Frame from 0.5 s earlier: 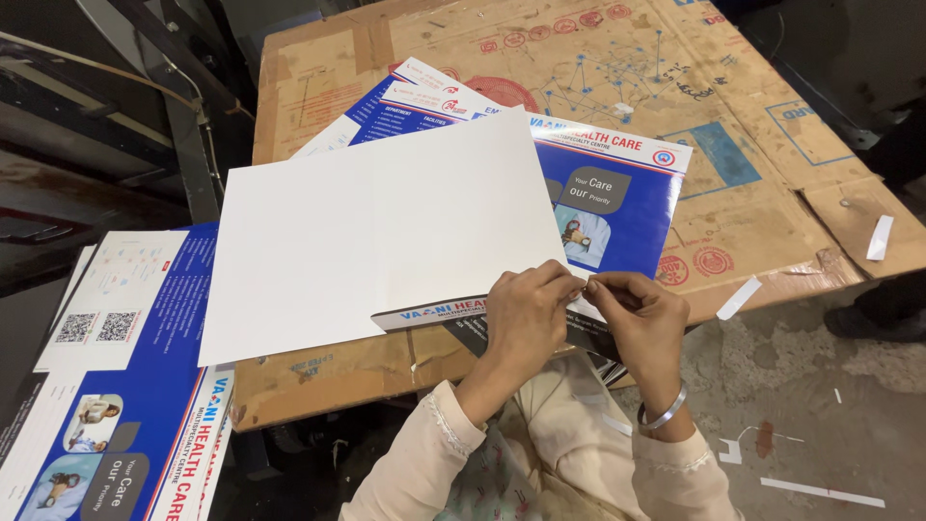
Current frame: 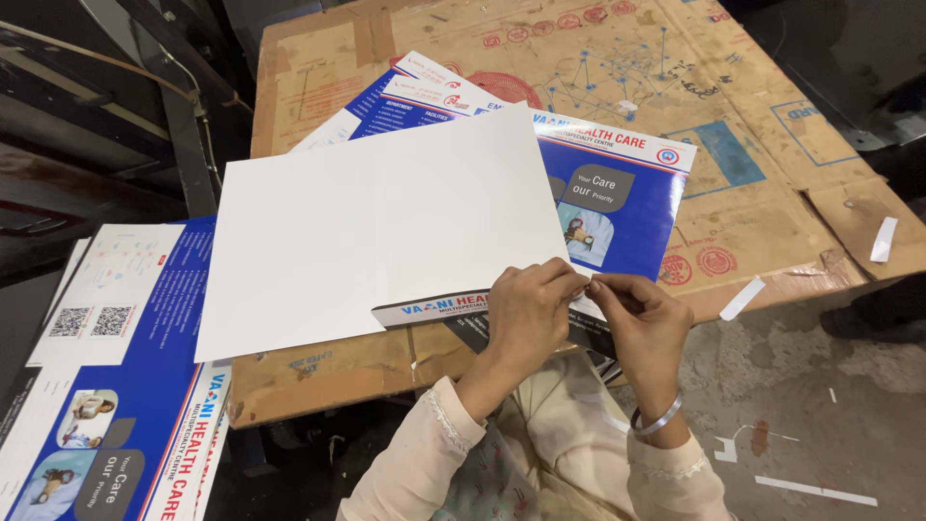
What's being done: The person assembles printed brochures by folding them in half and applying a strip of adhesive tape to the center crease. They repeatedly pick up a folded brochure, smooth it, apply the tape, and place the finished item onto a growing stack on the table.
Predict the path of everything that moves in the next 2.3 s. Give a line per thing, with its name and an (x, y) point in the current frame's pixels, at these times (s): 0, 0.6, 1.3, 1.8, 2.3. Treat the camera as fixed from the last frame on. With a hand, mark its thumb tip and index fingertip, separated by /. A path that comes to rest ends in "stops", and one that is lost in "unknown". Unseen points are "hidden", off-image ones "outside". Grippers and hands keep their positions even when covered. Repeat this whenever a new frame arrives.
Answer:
white open brochure folder: (383, 232) (380, 233) (362, 233) (563, 136) (559, 152)
left hand: (573, 289)/(583, 284) (573, 284)/(581, 279) (541, 250)/(563, 242) (470, 297)/(485, 282) (450, 342)/(462, 314)
right hand: (597, 284)/(599, 276) (594, 286)/(595, 277) (822, 361)/(835, 348) (632, 331)/(666, 313) (513, 351)/(506, 329)

